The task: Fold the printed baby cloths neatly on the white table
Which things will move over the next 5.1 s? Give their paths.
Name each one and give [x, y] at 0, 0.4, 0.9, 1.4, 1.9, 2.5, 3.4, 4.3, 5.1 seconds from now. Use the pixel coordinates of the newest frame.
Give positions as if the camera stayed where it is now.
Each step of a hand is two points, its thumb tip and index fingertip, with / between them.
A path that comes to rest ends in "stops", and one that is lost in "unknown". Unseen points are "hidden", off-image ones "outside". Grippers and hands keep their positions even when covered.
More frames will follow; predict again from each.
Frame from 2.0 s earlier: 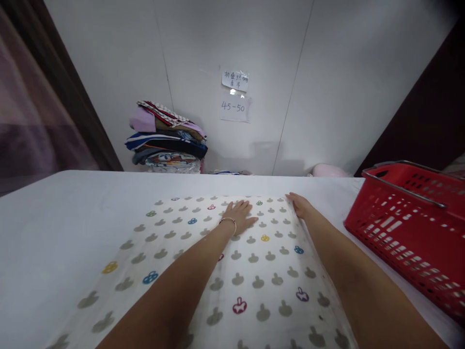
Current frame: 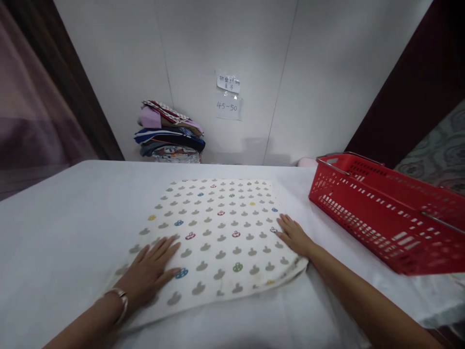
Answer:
left hand: [175, 267]/[181, 244] [163, 310]/[174, 283] [281, 300]/[280, 290] [300, 274]/[296, 273] [298, 263]/[294, 270] [299, 266]/[297, 271] [306, 272]/[306, 261] [300, 259]/[296, 262] [306, 266]/[301, 266]
right hand: [278, 233]/[277, 220] [309, 247]/[306, 236] [308, 261]/[308, 268] [310, 264]/[308, 268] [304, 259]/[306, 268] [305, 261]/[308, 267] [315, 265]/[316, 271] [306, 261]/[311, 271] [318, 262]/[320, 271]

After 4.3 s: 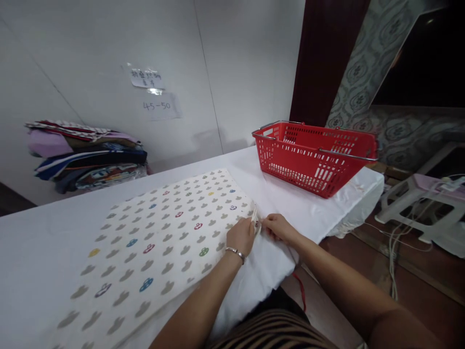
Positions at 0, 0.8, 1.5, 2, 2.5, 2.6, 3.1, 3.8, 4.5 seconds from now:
left hand: [253, 222]/[253, 226] [257, 225]/[256, 227] [262, 227]/[259, 230] [249, 215]/[248, 220] [258, 228]/[258, 227] [260, 228]/[259, 227] [264, 233]/[260, 227] [235, 214]/[237, 218] [248, 225]/[251, 218]
right hand: [260, 221]/[265, 227] [265, 217]/[269, 224] [264, 218]/[266, 224] [260, 217]/[266, 225] [262, 222]/[263, 223] [263, 221]/[263, 223] [263, 219]/[265, 223] [250, 213]/[248, 205] [245, 201]/[246, 201]

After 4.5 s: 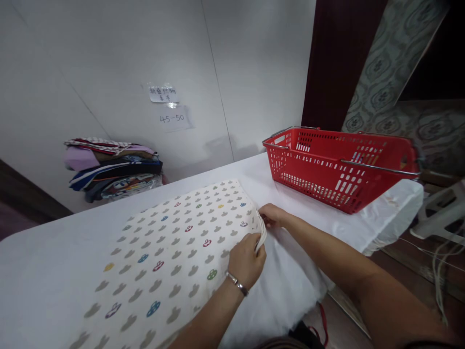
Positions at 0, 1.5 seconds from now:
white mushroom-print baby cloth: [179, 247] [192, 250]
left hand: [260, 247]/[263, 238] [100, 303]/[93, 311]
right hand: [257, 216]/[258, 217] [264, 225]/[263, 226]

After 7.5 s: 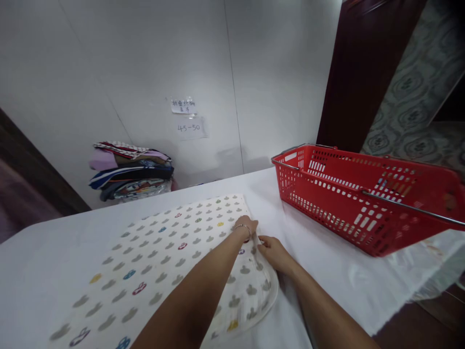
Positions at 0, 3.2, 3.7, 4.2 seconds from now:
right hand: [261, 247]/[255, 248] [259, 244]/[249, 239] [254, 243]/[247, 239] [255, 243]/[251, 242]

